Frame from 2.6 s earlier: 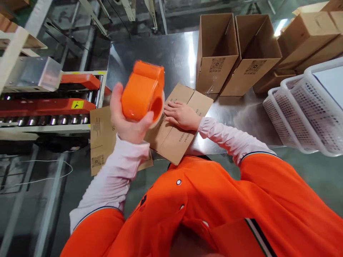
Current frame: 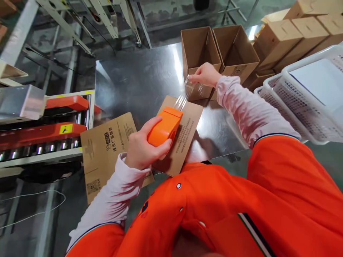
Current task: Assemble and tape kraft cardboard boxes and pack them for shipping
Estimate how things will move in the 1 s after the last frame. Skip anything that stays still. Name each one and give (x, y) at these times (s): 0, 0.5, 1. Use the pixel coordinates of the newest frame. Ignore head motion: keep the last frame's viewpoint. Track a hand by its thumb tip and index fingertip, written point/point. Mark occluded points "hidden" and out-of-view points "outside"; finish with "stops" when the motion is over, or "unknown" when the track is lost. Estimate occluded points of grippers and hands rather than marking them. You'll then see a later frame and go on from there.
orange tape dispenser: (165, 126) (175, 117) (169, 128)
left hand: (168, 138)/(161, 118) (179, 120)/(173, 108) (175, 125)/(167, 120)

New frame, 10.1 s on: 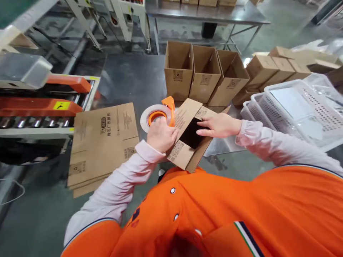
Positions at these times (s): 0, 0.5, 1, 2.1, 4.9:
orange tape dispenser: (159, 115) (152, 126) (151, 126) (181, 124) hidden
kraft cardboard box: (192, 136) (186, 132) (183, 131) (195, 128) hidden
left hand: (179, 130)/(175, 132) (167, 149)/(165, 134) (164, 149)/(161, 137) (184, 142)/(170, 120) unknown
right hand: (193, 129)/(200, 126) (176, 125)/(172, 117) (181, 124)/(176, 113) unknown

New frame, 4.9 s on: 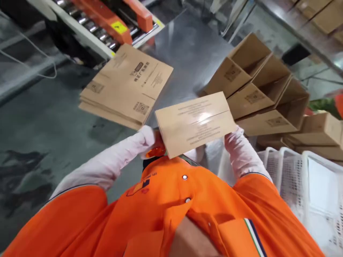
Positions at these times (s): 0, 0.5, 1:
kraft cardboard box: hidden (170, 66) (214, 41)

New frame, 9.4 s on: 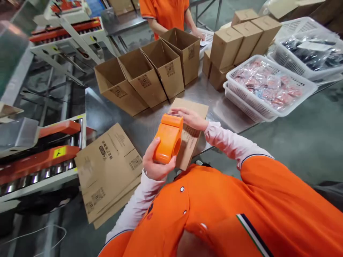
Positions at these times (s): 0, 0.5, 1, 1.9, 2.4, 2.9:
orange tape dispenser: (168, 138) (170, 136) (174, 133) (178, 120) (179, 120) (174, 117)
kraft cardboard box: (186, 133) (186, 133) (186, 133) (186, 133) (186, 133) (177, 138)
left hand: (173, 154)/(160, 141) (174, 152)/(162, 137) (179, 148)/(170, 129) (182, 126)/(175, 114) (182, 123)/(175, 112) (179, 118)/(174, 111)

